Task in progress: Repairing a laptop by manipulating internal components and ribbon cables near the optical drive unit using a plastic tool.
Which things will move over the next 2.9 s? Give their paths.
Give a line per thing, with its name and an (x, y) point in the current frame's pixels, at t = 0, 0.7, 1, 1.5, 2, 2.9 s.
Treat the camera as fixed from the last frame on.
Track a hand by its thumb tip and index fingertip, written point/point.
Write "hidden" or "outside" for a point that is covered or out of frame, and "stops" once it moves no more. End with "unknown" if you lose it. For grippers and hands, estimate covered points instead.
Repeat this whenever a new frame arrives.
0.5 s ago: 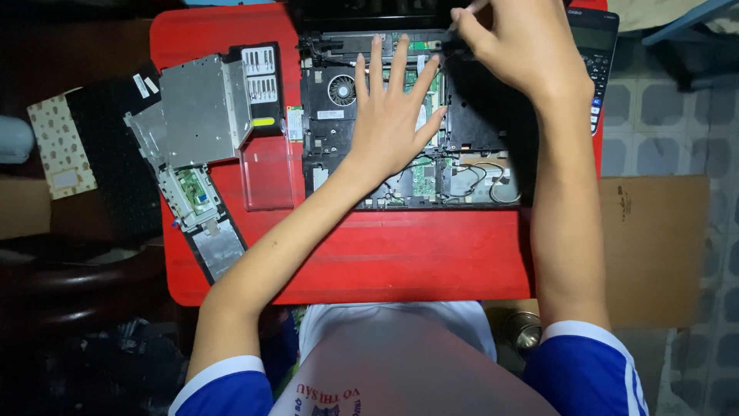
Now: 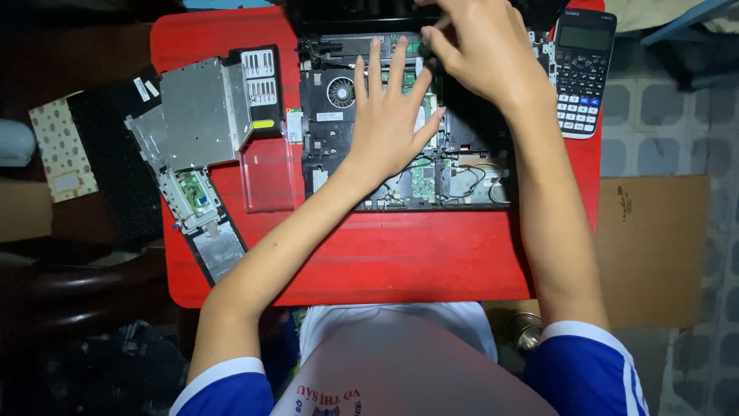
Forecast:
thin gray handheld tool: (439, 25) (442, 25) (442, 26) (414, 32) hidden hidden
right hand: (435, 30)/(424, 2) (444, 31)/outside (443, 33)/(440, 14) (414, 38)/(404, 2) (408, 41)/(394, 7) (402, 32)/(396, 12)

